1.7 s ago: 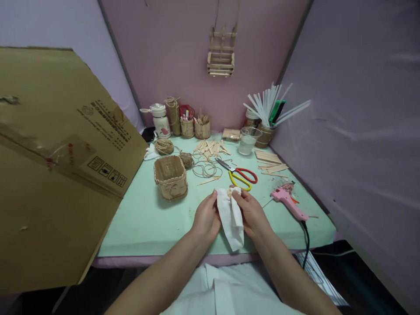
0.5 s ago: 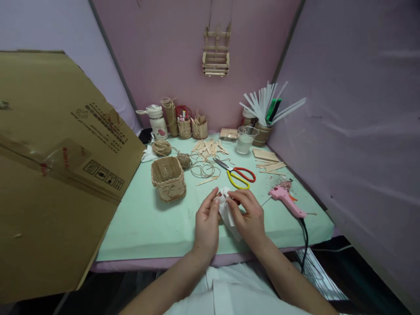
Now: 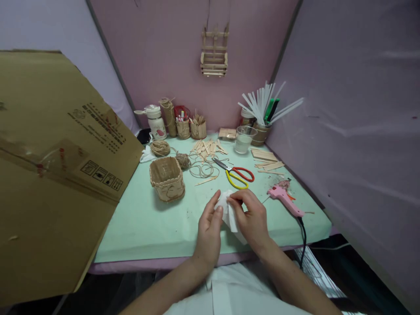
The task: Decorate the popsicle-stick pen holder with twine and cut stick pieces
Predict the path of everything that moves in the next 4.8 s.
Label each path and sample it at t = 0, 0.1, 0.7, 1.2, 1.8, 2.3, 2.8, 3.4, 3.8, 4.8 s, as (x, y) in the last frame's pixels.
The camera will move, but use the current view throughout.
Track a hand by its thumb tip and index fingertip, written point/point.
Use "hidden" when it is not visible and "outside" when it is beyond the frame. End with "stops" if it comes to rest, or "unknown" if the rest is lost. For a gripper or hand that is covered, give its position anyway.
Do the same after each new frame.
white tissue: (228, 213) (231, 219) (227, 219) (221, 218) (223, 221) (220, 228) (130, 194) stops
pink hot glue gun: (283, 198) (283, 198) (283, 198) (283, 198) (283, 198) (283, 198) (283, 198) (283, 198) (283, 198) (280, 188)
small cut stick piece: hidden (230, 196) (225, 197) (220, 198) (221, 202) (221, 214) (225, 211) (223, 207) (218, 205) (213, 202)
right hand: (231, 198)/(231, 201) (233, 195)/(232, 198) (231, 196)/(231, 198) (226, 203)/(222, 202) (226, 200)/(223, 201) (226, 212)/(224, 213) (227, 209)/(228, 208) (226, 208)/(225, 207) (231, 202)/(225, 202) (282, 194)/(277, 190)

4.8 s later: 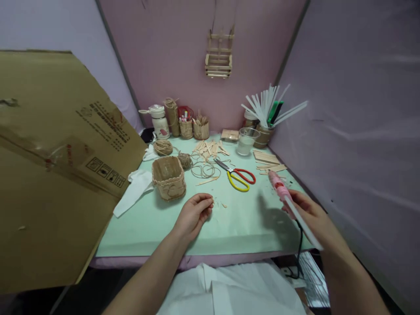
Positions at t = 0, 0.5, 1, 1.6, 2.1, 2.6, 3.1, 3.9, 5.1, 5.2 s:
pink hot glue gun: (282, 191) (251, 212) (250, 214) (251, 213) (252, 214) (257, 217) (275, 201) (276, 205) stops
left hand: (214, 199)/(210, 197) (212, 200)/(208, 199) (211, 200)/(207, 194) (212, 201)/(208, 195) (210, 201)/(206, 194) (208, 199)/(203, 193) (207, 197)/(202, 193) (209, 199)/(204, 194) (216, 204)/(210, 197) (216, 204)/(210, 197)
right hand: (283, 197)/(278, 193) (257, 218)/(243, 217) (256, 220)/(244, 223) (257, 219)/(245, 222) (256, 220)/(245, 224) (264, 220)/(254, 225) (275, 201)/(279, 192) (226, 198)/(226, 203) (219, 204)/(218, 203) (219, 204)/(218, 203)

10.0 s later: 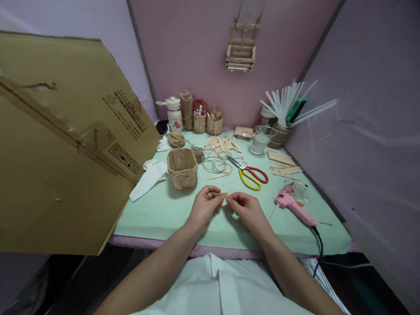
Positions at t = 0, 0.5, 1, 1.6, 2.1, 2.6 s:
small cut stick piece: (224, 196) (225, 196) (224, 199) (228, 198) (274, 149) (236, 150)
small cut stick piece: (226, 197) (227, 197) (226, 200) (230, 199) (275, 150) (237, 151)
left hand: (228, 194)/(220, 191) (225, 193)/(219, 190) (224, 196)/(219, 189) (218, 188)/(217, 187) (218, 189)/(220, 188) (215, 192)/(215, 206)
right hand: (226, 198)/(228, 203) (227, 198)/(229, 204) (227, 202)/(229, 207) (231, 200)/(234, 206) (273, 153)/(274, 158) (236, 153)/(239, 157)

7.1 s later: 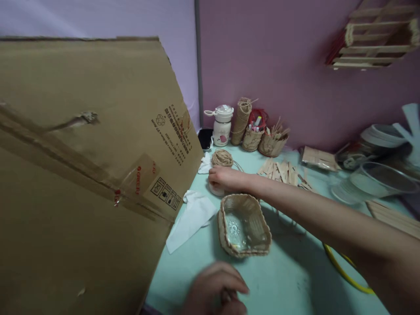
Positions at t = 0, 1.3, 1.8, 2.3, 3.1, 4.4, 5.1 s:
popsicle-stick pen holder: (243, 226) (273, 248) (279, 256) (281, 260) stops
right hand: (213, 184)/(214, 187) outside outside outside outside outside outside

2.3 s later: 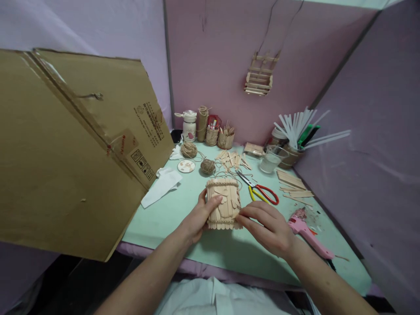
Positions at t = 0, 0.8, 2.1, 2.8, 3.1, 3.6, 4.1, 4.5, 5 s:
left hand: (220, 194)/(214, 188) (229, 205)/(207, 183) (227, 203)/(208, 188) (225, 203)/(210, 190) (226, 205)/(207, 190) stops
right hand: (246, 223)/(235, 220) (250, 224)/(239, 216) (245, 224)/(237, 219) (252, 215)/(249, 207) (242, 217)/(238, 210) (255, 208)/(253, 208) (254, 206)/(253, 208) (254, 208)/(252, 208) (246, 227)/(237, 217)

